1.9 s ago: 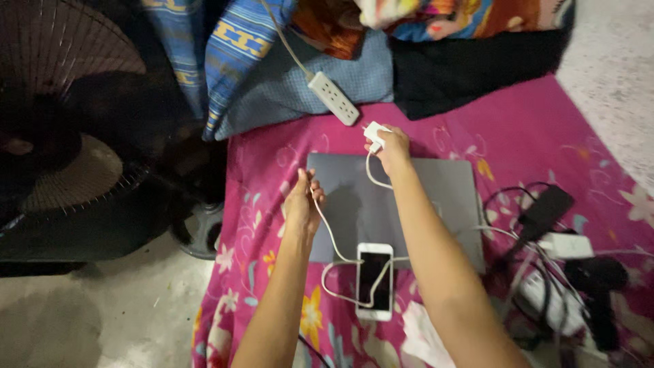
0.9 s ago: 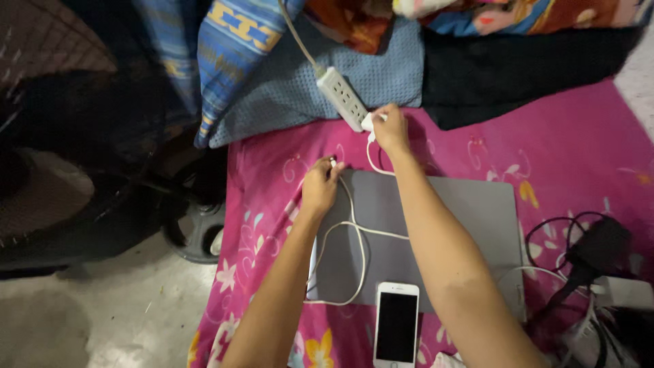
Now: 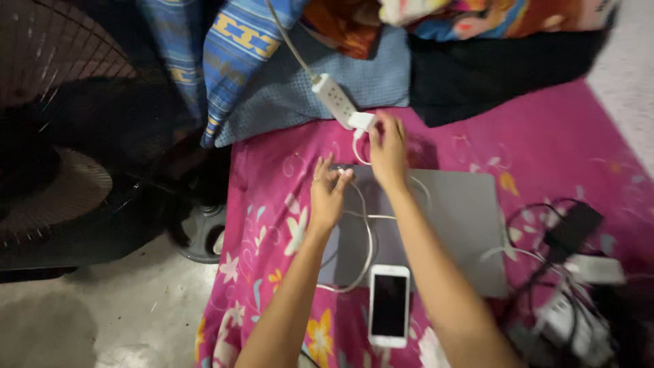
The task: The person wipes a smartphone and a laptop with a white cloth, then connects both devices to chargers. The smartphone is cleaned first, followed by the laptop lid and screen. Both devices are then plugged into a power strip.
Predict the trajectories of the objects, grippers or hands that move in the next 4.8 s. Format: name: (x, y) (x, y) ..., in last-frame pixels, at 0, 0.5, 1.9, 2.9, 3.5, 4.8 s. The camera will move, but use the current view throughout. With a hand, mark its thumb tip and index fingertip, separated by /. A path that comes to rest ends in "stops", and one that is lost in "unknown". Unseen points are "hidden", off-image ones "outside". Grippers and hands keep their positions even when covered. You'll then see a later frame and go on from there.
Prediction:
white smartphone: (389, 306) (389, 306) (372, 254) (387, 261) (393, 276) (435, 238)
white charging cable: (366, 217) (406, 239) (439, 287) (441, 290) (439, 298) (394, 237)
left hand: (349, 172)/(346, 172) (397, 245)/(401, 230) (362, 249)/(362, 243) (380, 259)/(373, 240) (386, 269)/(382, 245) (363, 246)/(373, 240)
right hand: (374, 130)/(378, 117) (408, 239)/(400, 243) (405, 322)/(402, 333) (406, 324)/(403, 331) (402, 310)/(398, 288) (423, 260)/(421, 249)

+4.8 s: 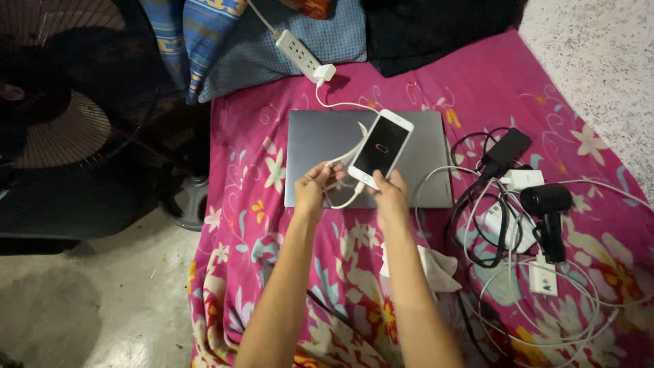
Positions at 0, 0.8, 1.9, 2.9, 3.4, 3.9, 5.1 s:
white smartphone: (381, 149) (354, 111) (380, 85) hidden hidden hidden (368, 97)
white charging cable: (349, 153) (332, 141) (335, 79) (407, 89) stops
left hand: (327, 167)/(335, 163) (313, 150)/(308, 147) (307, 148)/(282, 148) (312, 155)/(285, 153) (304, 144)/(295, 148) (297, 171)/(287, 173) (283, 215)/(284, 204)
right hand: (375, 171)/(374, 164) (358, 130)/(355, 118) (400, 75)/(395, 66) unknown

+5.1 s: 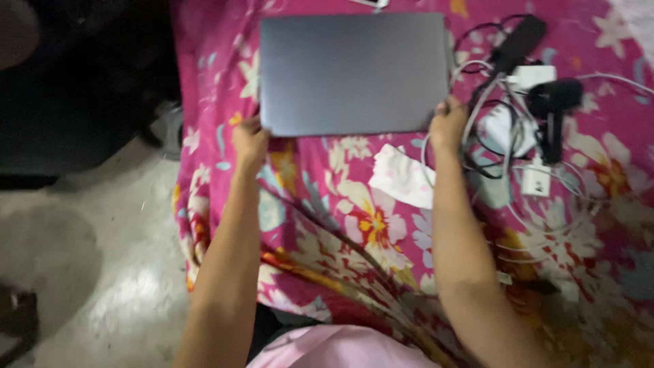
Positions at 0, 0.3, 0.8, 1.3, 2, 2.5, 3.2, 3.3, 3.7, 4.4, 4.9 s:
gray laptop: (354, 75) (355, 82) (349, 94) (347, 85) (350, 90) stops
white cloth: (403, 178) (403, 178) (403, 178) (403, 178) (418, 94) (373, 32) (355, 109) (408, 101) (412, 64) (296, 60) (432, 65)
left hand: (266, 129)/(266, 117) (265, 137)/(265, 127) (260, 149)/(257, 137) (273, 140)/(255, 124) (264, 120)/(259, 109) (249, 112)/(251, 99) (235, 116)/(248, 102) (235, 113)/(249, 100) stops
right hand: (444, 103)/(452, 94) (454, 124)/(456, 112) (430, 131)/(448, 114) (398, 142)/(443, 94) (386, 111)/(408, 81) (336, 45)/(352, 18) (349, 122)/(346, 108) (380, 115)/(392, 90) (381, 64)/(409, 39) (280, 76)/(274, 46) (409, 63)/(434, 42)

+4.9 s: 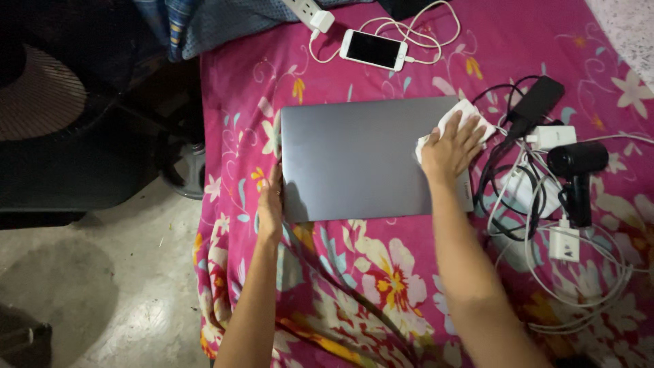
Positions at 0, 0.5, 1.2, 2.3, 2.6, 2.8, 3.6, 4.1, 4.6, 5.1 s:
white cloth: (457, 130) (369, 130) (442, 167) (310, 201) (395, 197) (447, 196) (385, 183) (292, 200) (420, 202) (279, 192)
left hand: (265, 179)/(277, 164) (263, 178)/(277, 164) (258, 184)/(272, 168) (248, 190)/(272, 176) (275, 192)/(275, 184) (279, 198)/(278, 195) (278, 204)/(275, 196) (266, 218)/(270, 204) (258, 212)/(271, 202) (258, 217)/(264, 208)
right hand: (435, 131)/(461, 113) (342, 141)/(361, 116) (416, 177)/(433, 150) (322, 230)/(299, 221) (396, 221)/(378, 205) (430, 221)/(428, 195) (362, 211)/(365, 183) (298, 227)/(275, 216) (428, 228)/(408, 220) (280, 215)/(263, 205)

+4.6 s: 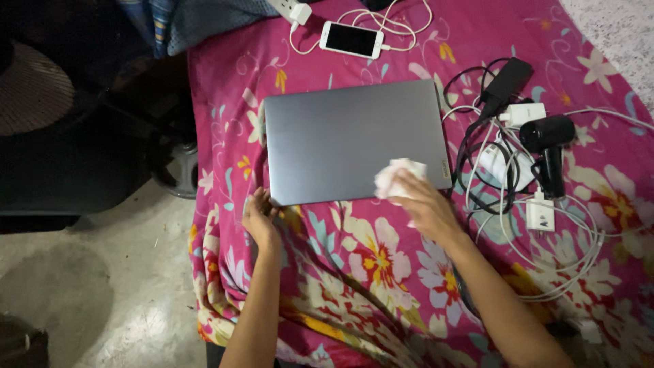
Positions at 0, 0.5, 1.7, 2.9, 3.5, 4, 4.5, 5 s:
gray laptop: (356, 142) (356, 142) (356, 142) (356, 142) (356, 142) (356, 142) (369, 147) (365, 97)
white cloth: (401, 180) (267, 175) (437, 124) (283, 190) (396, 172) (391, 166) (403, 125) outside
left hand: (248, 197)/(261, 189) (249, 202)/(255, 195) (262, 197)/(266, 187) (226, 191)/(257, 179) (285, 204)/(274, 180) (314, 216)/(300, 194) (374, 232)/(362, 199) (375, 231)/(363, 200)
right hand: (408, 204)/(389, 197) (269, 196)/(252, 188) (440, 124)/(443, 100) (298, 213)/(275, 201) (393, 203)/(392, 181) (384, 203)/(387, 176) (398, 155)/(406, 138) outside

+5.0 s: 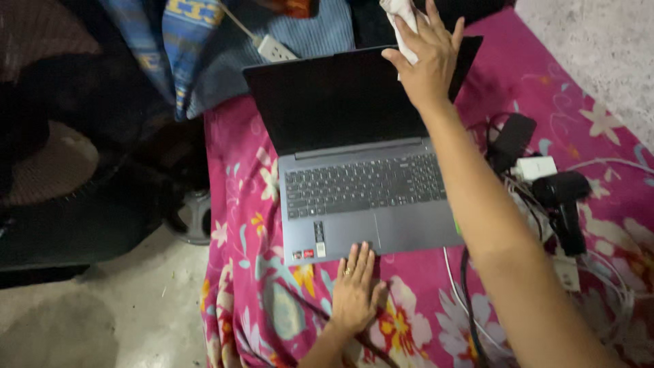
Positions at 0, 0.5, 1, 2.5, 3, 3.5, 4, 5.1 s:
white cloth: (403, 20) (439, 15) (414, 38) (426, 82) (270, 105) (436, 90) (339, 121) (437, 122)
left hand: (383, 284)/(370, 252) (300, 174)/(280, 154) (249, 84)/(263, 72) (231, 83)/(257, 72) (226, 88)/(258, 79) (227, 94)/(255, 82) stops
right hand: (381, 52)/(396, 20) (402, 45)/(434, 13) (367, 61)/(404, 37) (386, 91)/(421, 77) (279, 140)/(272, 114) (393, 112)/(428, 86) (301, 128)/(331, 109) (403, 133)/(432, 123)

